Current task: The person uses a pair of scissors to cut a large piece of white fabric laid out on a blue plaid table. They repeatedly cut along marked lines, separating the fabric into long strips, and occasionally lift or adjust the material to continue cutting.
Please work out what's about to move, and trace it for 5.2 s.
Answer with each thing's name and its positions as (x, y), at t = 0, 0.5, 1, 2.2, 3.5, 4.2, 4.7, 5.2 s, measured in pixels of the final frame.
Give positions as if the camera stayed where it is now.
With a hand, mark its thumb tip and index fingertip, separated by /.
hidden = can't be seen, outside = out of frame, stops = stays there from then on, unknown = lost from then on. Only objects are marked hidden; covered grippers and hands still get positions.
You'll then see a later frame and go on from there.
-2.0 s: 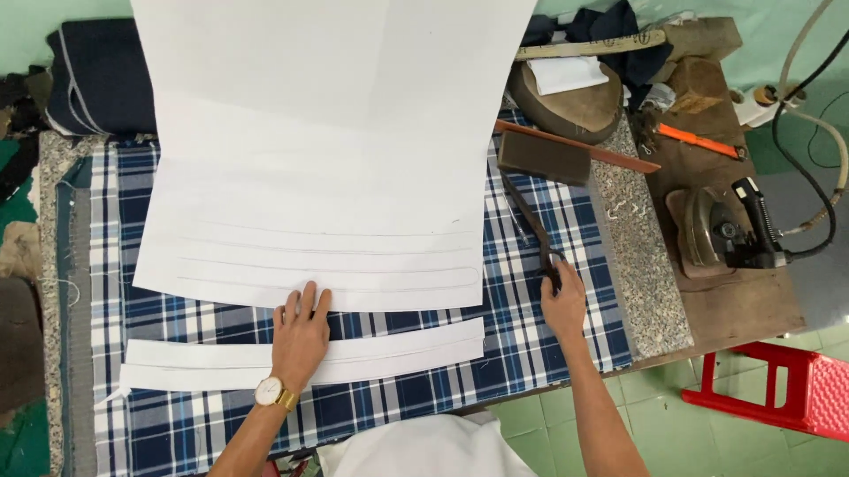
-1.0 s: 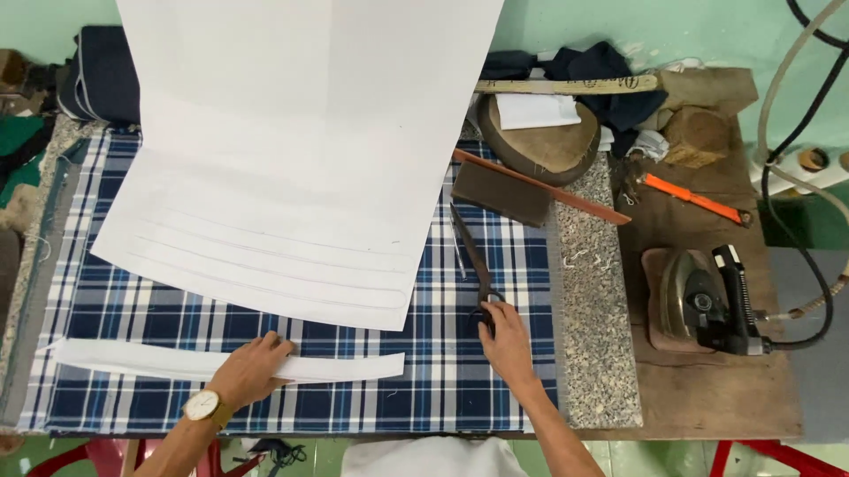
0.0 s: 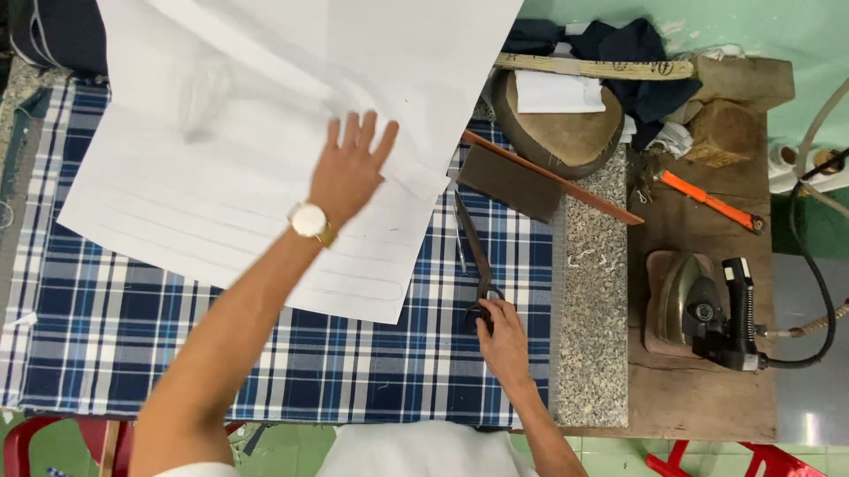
black tailor's scissors: (482, 272) (478, 262) (494, 289) (451, 404) (445, 393) (437, 396) stops
large white fabric sheet: (285, 139) (285, 139) (320, 123) (317, 269) stops
bunch of white fabric strips: (272, 66) (336, 225) stops
left hand: (376, 180)/(393, 125) (233, 302)/(211, 309) (279, 303)/(288, 323) (349, 377)/(292, 368) stops
right hand: (481, 317)/(481, 300) (477, 320)/(486, 282) (489, 335)/(496, 315) (481, 430)/(467, 413) (469, 423)/(468, 397) (464, 434)/(458, 403) stops

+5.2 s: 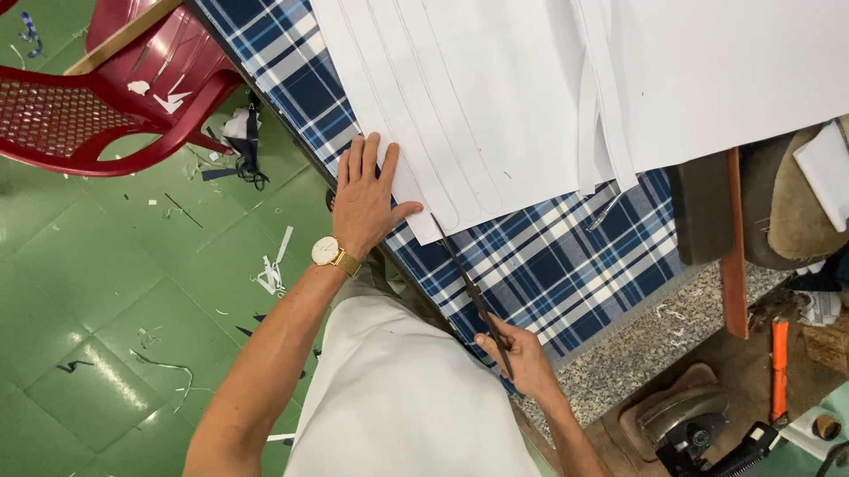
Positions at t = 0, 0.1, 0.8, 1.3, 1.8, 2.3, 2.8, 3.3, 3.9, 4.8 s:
black tailor's scissors: (474, 293) (474, 293) (467, 283) (467, 282) (467, 281) (466, 279) (456, 263) (453, 259) (441, 240) (442, 241)
left hand: (422, 207)/(394, 146) (422, 206)/(394, 147) (421, 206)/(394, 147) (425, 205)/(395, 148) (425, 204)/(394, 149) (399, 189)/(385, 162) (400, 187)/(386, 163) (400, 188)/(386, 163) (400, 188)/(385, 162) (370, 145)/(362, 138)
right hand: (478, 340)/(480, 314) (479, 341)/(480, 317) (470, 327)/(474, 304) (468, 326)/(477, 306) (467, 325)/(474, 308) (469, 322)/(470, 302) (457, 304)/(466, 289) (456, 304)/(461, 289) (442, 285)/(446, 272) (443, 281)/(441, 266)

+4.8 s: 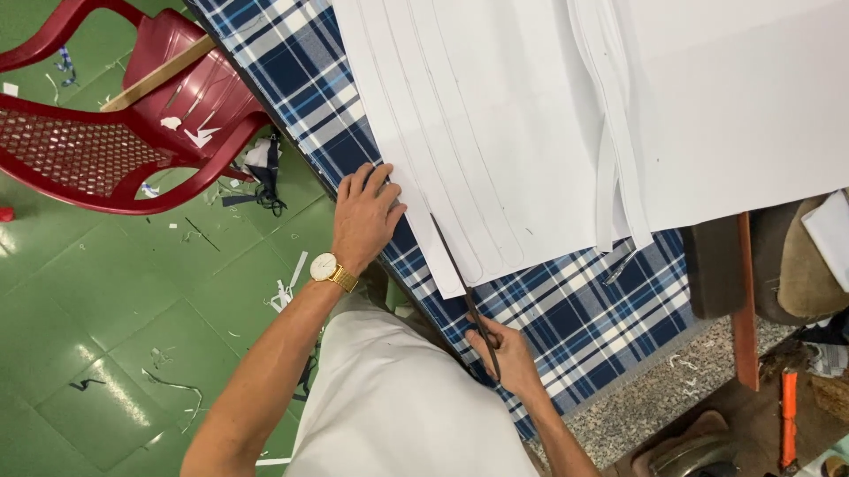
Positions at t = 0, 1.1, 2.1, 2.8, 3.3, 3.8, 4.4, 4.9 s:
black tailor's scissors: (467, 294) (455, 267) (446, 251) (446, 252) (438, 236) (435, 230) (431, 220) (428, 212)
left hand: (403, 204)/(395, 198) (401, 204)/(397, 194) (402, 204)/(397, 194) (401, 204)/(397, 193) (403, 203)/(396, 193) (403, 203)/(396, 194) (384, 141)/(380, 138) (383, 142)/(379, 138)
right hand: (468, 334)/(465, 317) (455, 310)/(460, 297) (442, 293)/(450, 286) (442, 293)/(450, 286) (438, 274)/(440, 268) (435, 268)/(432, 262) (427, 257)/(435, 251) (422, 250)/(426, 245)

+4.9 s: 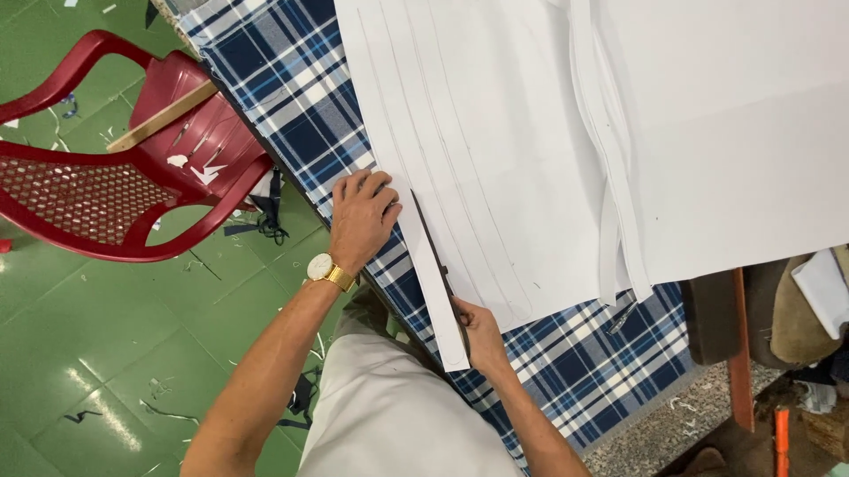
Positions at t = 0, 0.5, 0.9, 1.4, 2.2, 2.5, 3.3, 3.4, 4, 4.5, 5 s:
black tailor's scissors: (442, 272) (431, 249) (431, 249) (430, 240) (419, 218) (413, 201) (402, 186) (401, 183) (401, 181) (393, 172) (398, 175)
left hand: (399, 205)/(395, 201) (399, 205)/(396, 202) (400, 201)/(394, 200) (377, 154)/(375, 150) (378, 153)/(374, 150) (377, 154)/(374, 150) (372, 155)/(373, 149) (373, 155)/(374, 148) (373, 130)/(370, 114) (367, 109)/(366, 66) (369, 109)/(361, 64)
right hand: (438, 311)/(439, 302) (426, 283)/(426, 284) (424, 284)/(420, 295) (422, 275)/(424, 276) (414, 252)/(412, 256) (406, 233)/(408, 233) (388, 213)/(396, 220) (388, 210)/(394, 217) (387, 214)/(389, 231) (382, 202)/(375, 213) (388, 206)/(386, 209)

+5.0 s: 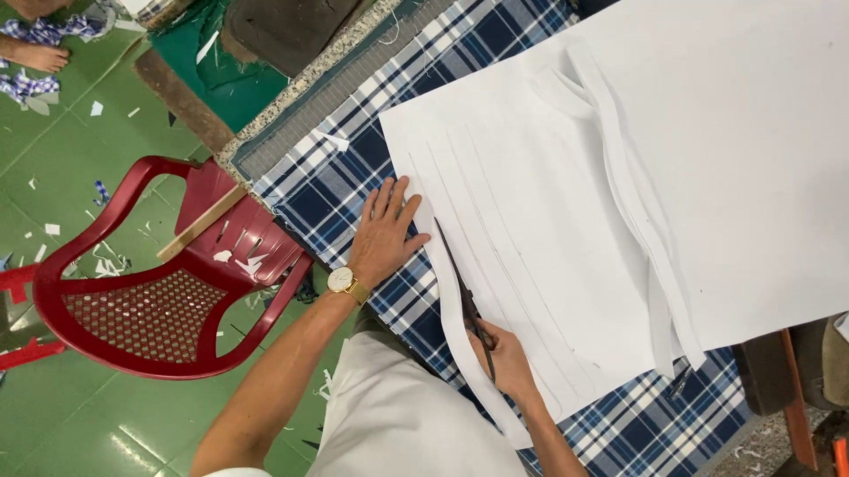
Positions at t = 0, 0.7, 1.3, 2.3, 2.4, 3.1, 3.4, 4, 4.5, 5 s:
black tailor's scissors: (466, 294) (461, 282) (451, 262) (443, 243) (441, 239) (433, 220) (429, 210) (422, 189) (474, 256) (652, 425)
left hand: (430, 235)/(418, 197) (431, 236)/(412, 205) (432, 235)/(411, 205) (422, 223)/(412, 206) (421, 223)/(413, 205) (423, 225)/(414, 206) (418, 223)/(414, 205) (412, 222)/(415, 204) (419, 226)/(414, 206) (448, 313)/(476, 286)
right hand: (465, 330)/(458, 324) (463, 317)/(460, 312) (450, 295)/(449, 292) (441, 274)/(434, 289) (436, 272)/(432, 285) (424, 254)/(421, 271) (418, 245)/(418, 255) (414, 218)/(416, 239) (467, 306)/(474, 290) (626, 452)/(620, 431)

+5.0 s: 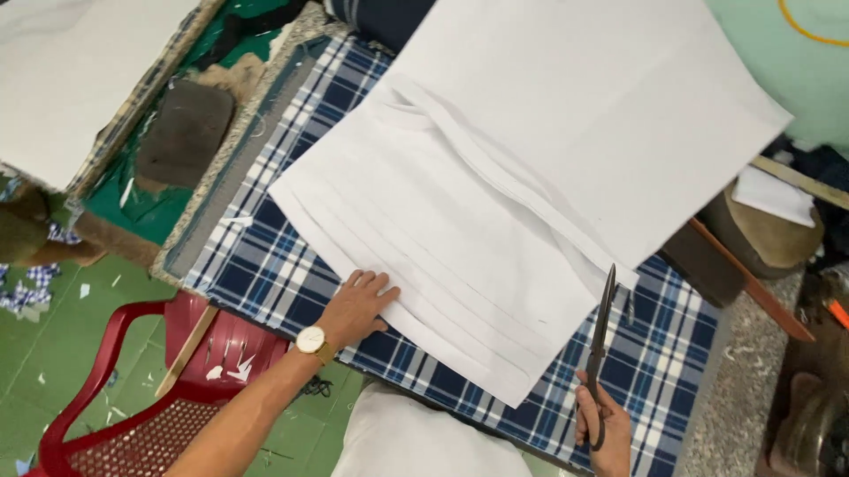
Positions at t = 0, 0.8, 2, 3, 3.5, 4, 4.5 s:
black tailor's scissors: (597, 352) (636, 425) (624, 402) hidden hidden (548, 340) (566, 367)
single white fabric strip: (378, 305) (421, 289) (543, 169) stops
left hand: (385, 326)/(397, 293) (469, 333)/(490, 314) (551, 397)/(540, 348) (386, 238)/(347, 222) (399, 212)/(351, 191) (403, 213)/(357, 183) (498, 335)/(473, 307)
right hand: (581, 387)/(578, 372) (620, 457)/(616, 440) (608, 447)/(609, 431) unknown

